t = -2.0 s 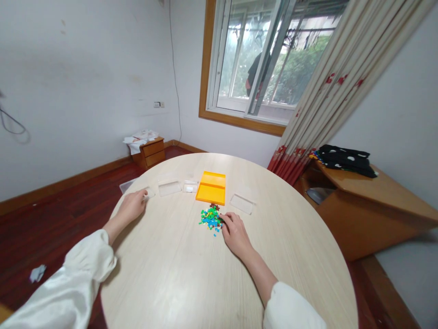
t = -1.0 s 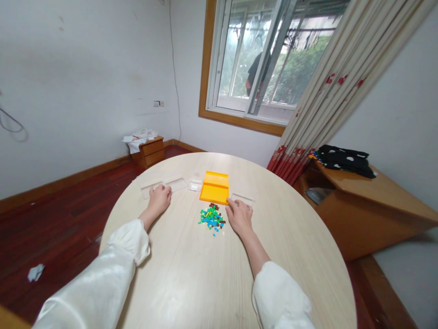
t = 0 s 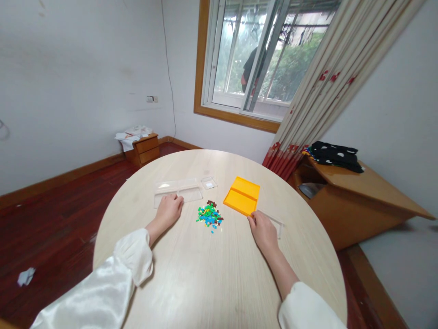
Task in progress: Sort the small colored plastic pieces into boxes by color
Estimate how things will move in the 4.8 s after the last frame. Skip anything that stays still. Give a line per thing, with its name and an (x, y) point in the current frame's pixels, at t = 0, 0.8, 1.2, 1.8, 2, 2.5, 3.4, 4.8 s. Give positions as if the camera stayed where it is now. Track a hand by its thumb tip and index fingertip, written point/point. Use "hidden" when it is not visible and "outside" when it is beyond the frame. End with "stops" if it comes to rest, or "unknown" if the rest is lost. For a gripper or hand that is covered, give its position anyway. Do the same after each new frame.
yellow hinged plastic box: (242, 196) (245, 198) (244, 198) (245, 197) (245, 197) (246, 197) (245, 197) (251, 201)
large clear plastic box: (166, 196) (161, 200) (159, 201) (145, 209) (142, 214) (146, 217) stops
medium clear plastic box: (190, 192) (186, 192) (185, 192) (185, 192) (185, 192) (184, 191) (182, 191) (178, 194)
small clear plastic box: (209, 182) (209, 182) (209, 182) (209, 182) (209, 182) (209, 182) (220, 189) (214, 190)
long clear plastic box: (271, 223) (270, 226) (270, 227) (280, 232) (283, 236) (279, 240) stops
left hand: (182, 201)/(181, 204) (180, 203)/(178, 205) (179, 202)/(178, 202) (170, 210)/(172, 197) (167, 213)/(169, 199) (193, 207)/(191, 196) (192, 206)/(189, 196) (202, 217)/(207, 210)
right hand: (251, 216)/(251, 217) (247, 217)/(246, 221) (248, 217)/(247, 220) (254, 223)/(257, 215) (258, 232)/(260, 218) (225, 206)/(221, 197) (228, 205)/(228, 196) (222, 206)/(215, 198)

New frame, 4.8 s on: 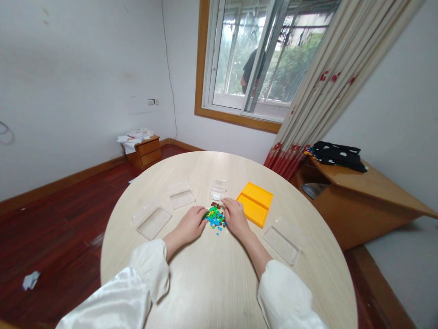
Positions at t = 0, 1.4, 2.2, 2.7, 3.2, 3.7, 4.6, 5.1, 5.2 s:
long clear plastic box: (283, 242) (283, 242) (292, 244) (294, 246) (290, 249) stops
pile of colored plastic pieces: (215, 217) (214, 217) (214, 217) (214, 217) (213, 216) (215, 218) (211, 226) (208, 228) (208, 231)
left hand: (206, 219)/(210, 213) (198, 216)/(201, 217) (196, 223)/(199, 223) (197, 223)/(199, 223) (206, 225)/(208, 217) (217, 217)/(221, 209) (205, 212)/(210, 206) (203, 209)/(207, 206) (205, 207)/(207, 201)
right hand: (225, 208)/(219, 200) (254, 219)/(251, 213) (268, 232)/(268, 228) (263, 229)/(264, 215) (217, 237)/(214, 222) (219, 221)/(216, 206) (220, 216)/(211, 210) (216, 215)/(210, 207) (214, 215)/(209, 207)

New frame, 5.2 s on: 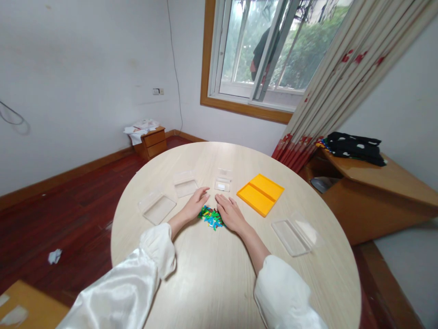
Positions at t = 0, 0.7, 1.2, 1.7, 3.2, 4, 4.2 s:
small clear plastic box: (223, 182) (223, 182) (217, 189) stops
left hand: (209, 196)/(212, 190) (190, 194)/(190, 186) (196, 205)/(194, 191) (197, 205)/(193, 192) (201, 222)/(204, 221) (201, 208)/(208, 209) (203, 211)/(210, 211)
right hand: (218, 205)/(213, 196) (225, 198)/(222, 189) (224, 205)/(219, 198) (240, 216)/(245, 205) (231, 221)/(222, 210) (226, 216)/(214, 213) (227, 215)/(219, 216)

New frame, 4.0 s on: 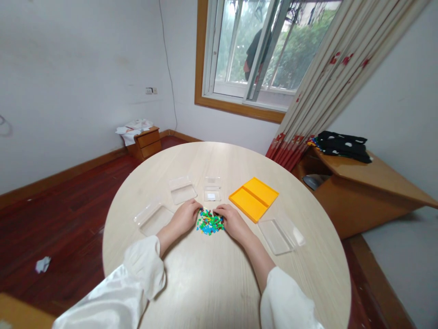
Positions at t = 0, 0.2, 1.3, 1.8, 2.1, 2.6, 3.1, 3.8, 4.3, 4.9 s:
small brown plastic piece: hidden hidden (225, 206) (242, 199) (256, 202) stops
small brown plastic piece: hidden hidden hidden hidden hidden (228, 219) (229, 218) (231, 210) (240, 201) (249, 197)
small green plastic piece: hidden hidden hidden hidden hidden (203, 210) (200, 211) (184, 191) stops
left hand: (197, 209)/(204, 210) (198, 212)/(206, 212) (202, 208)/(205, 210) (202, 208)/(206, 210) (203, 209)/(207, 210) (201, 209)/(206, 210) (197, 212)/(202, 212) (183, 195)/(186, 194) (182, 194)/(183, 193) (181, 195)/(182, 191)
right hand: (222, 216)/(210, 213) (222, 215)/(215, 216) (226, 207)/(222, 208) (244, 203)/(237, 199) (231, 219)/(222, 220) (231, 219)/(226, 221) (234, 220)/(228, 219) (233, 210)/(229, 210) (240, 201)/(238, 203) (250, 199)/(245, 198)

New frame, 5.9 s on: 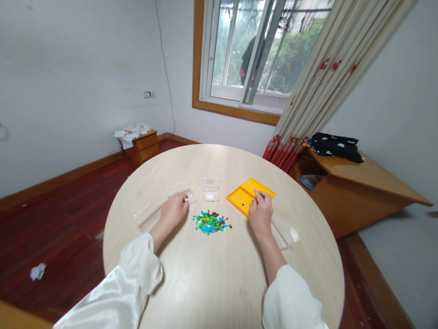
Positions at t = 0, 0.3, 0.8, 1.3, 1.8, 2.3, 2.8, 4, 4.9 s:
small brown plastic piece: hidden hidden hidden (224, 214) (227, 206) (252, 194) (247, 199) stops
left hand: (186, 202)/(188, 199) (190, 201)/(193, 202) (198, 208)/(200, 210) (199, 209)/(201, 213) (199, 209)/(201, 213) (199, 209)/(201, 212) (198, 208)/(200, 211) (197, 220)/(201, 219) (191, 218)/(197, 219)
right hand: (256, 200)/(251, 189) (255, 200)/(250, 188) (229, 219)/(220, 219) (226, 213)/(222, 214) (227, 208)/(225, 207) (252, 196)/(252, 194) (258, 197)/(261, 189) (250, 200)/(247, 193) (249, 201)/(245, 194)

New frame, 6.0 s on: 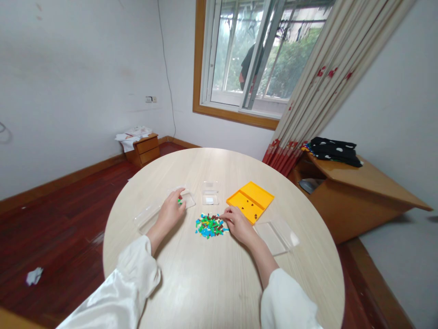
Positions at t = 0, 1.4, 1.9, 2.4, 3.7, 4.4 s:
small green plastic piece: hidden hidden (197, 221) (195, 222) (185, 202) (185, 202)
left hand: (183, 201)/(185, 190) (196, 222)/(198, 224) (194, 221)/(198, 224) (192, 224)/(193, 227) (181, 199)/(180, 186) (181, 199)/(183, 191)
right hand: (224, 218)/(217, 219) (251, 200)/(249, 195) (251, 201)/(247, 193) (250, 201)/(245, 194) (229, 218)/(220, 222) (225, 218)/(214, 218)

